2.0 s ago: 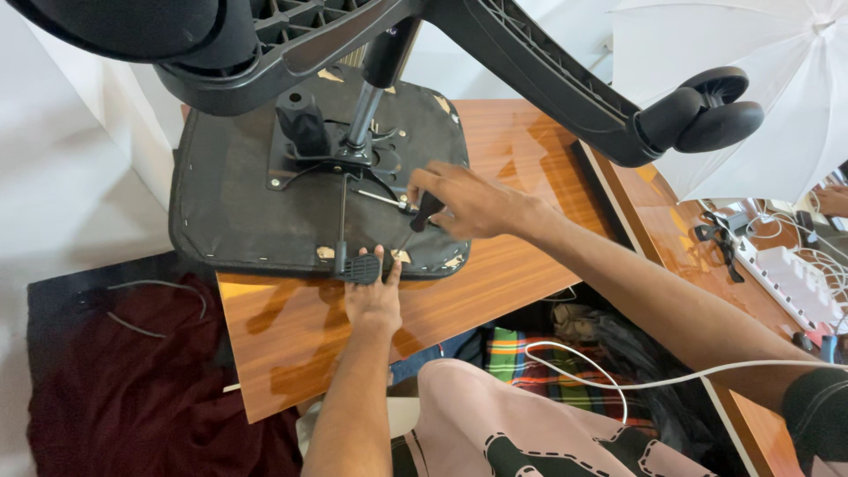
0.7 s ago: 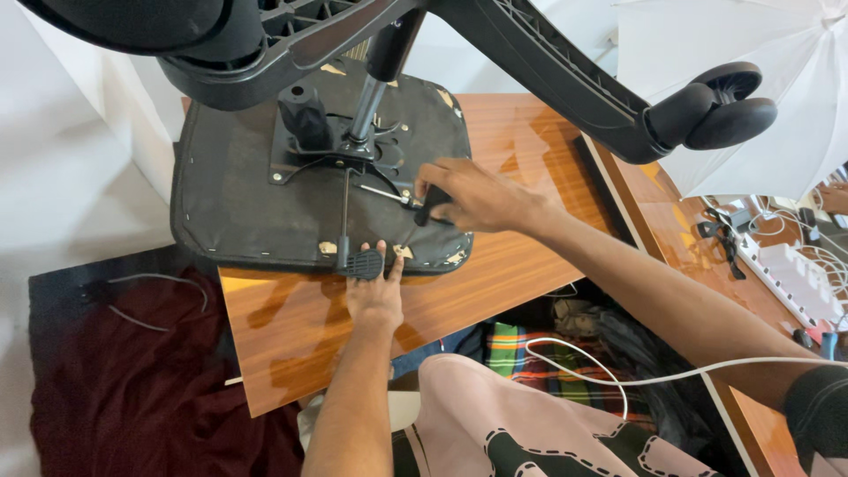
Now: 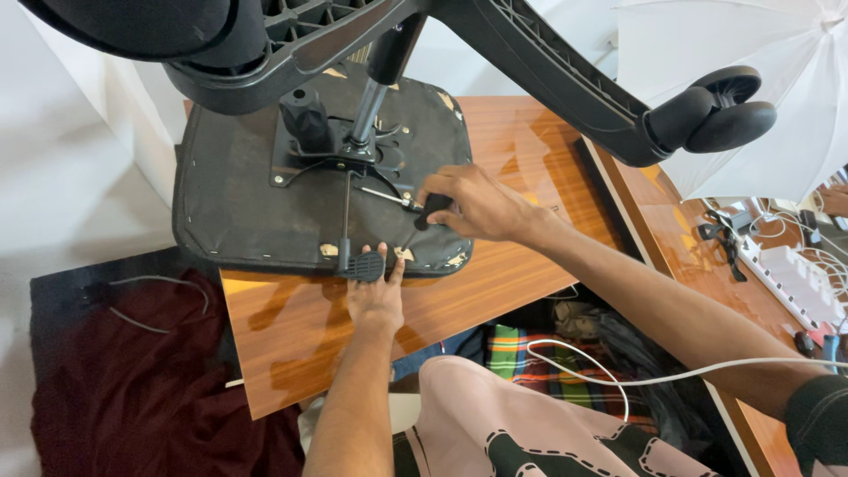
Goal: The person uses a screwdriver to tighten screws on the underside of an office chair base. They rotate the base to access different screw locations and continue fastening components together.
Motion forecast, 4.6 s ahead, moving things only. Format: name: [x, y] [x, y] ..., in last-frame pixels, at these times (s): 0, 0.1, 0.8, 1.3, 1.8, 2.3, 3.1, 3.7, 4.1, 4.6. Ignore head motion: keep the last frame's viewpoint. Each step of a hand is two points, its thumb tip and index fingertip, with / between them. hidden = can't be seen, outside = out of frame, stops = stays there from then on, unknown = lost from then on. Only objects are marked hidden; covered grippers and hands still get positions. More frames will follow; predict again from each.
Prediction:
right hand: [433, 226]/[424, 201] [440, 228]/[426, 208] [423, 218]/[440, 196] [428, 212]/[445, 196] [445, 222]/[423, 204] [422, 213]/[448, 198] [420, 229]/[419, 201] [429, 216]/[448, 198] [441, 223]/[437, 205] [438, 220]/[441, 199]

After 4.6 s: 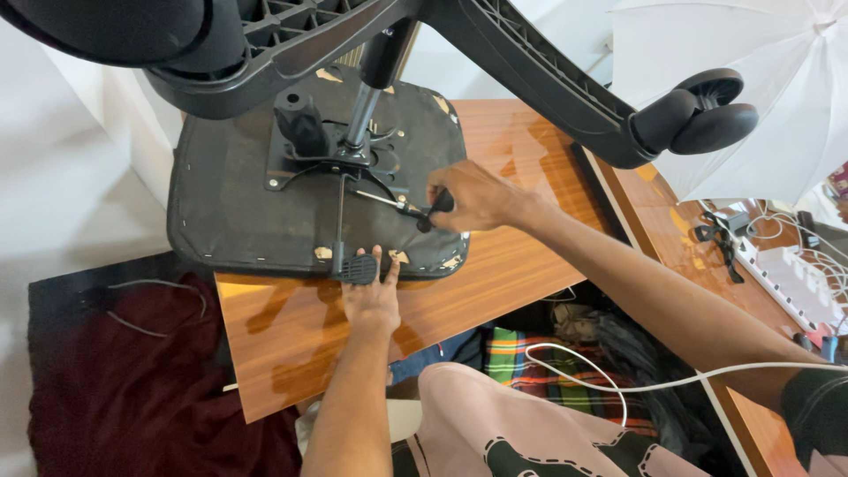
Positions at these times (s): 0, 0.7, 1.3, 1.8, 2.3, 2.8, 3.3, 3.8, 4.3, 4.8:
right hand: [434, 223]/[437, 202] [413, 220]/[425, 194] [421, 225]/[423, 210] [431, 222]/[423, 201] [436, 220]/[426, 197] [413, 217]/[420, 198] [439, 224]/[431, 207] [444, 237]/[433, 219] [437, 226]/[425, 204] [422, 224]/[428, 201]

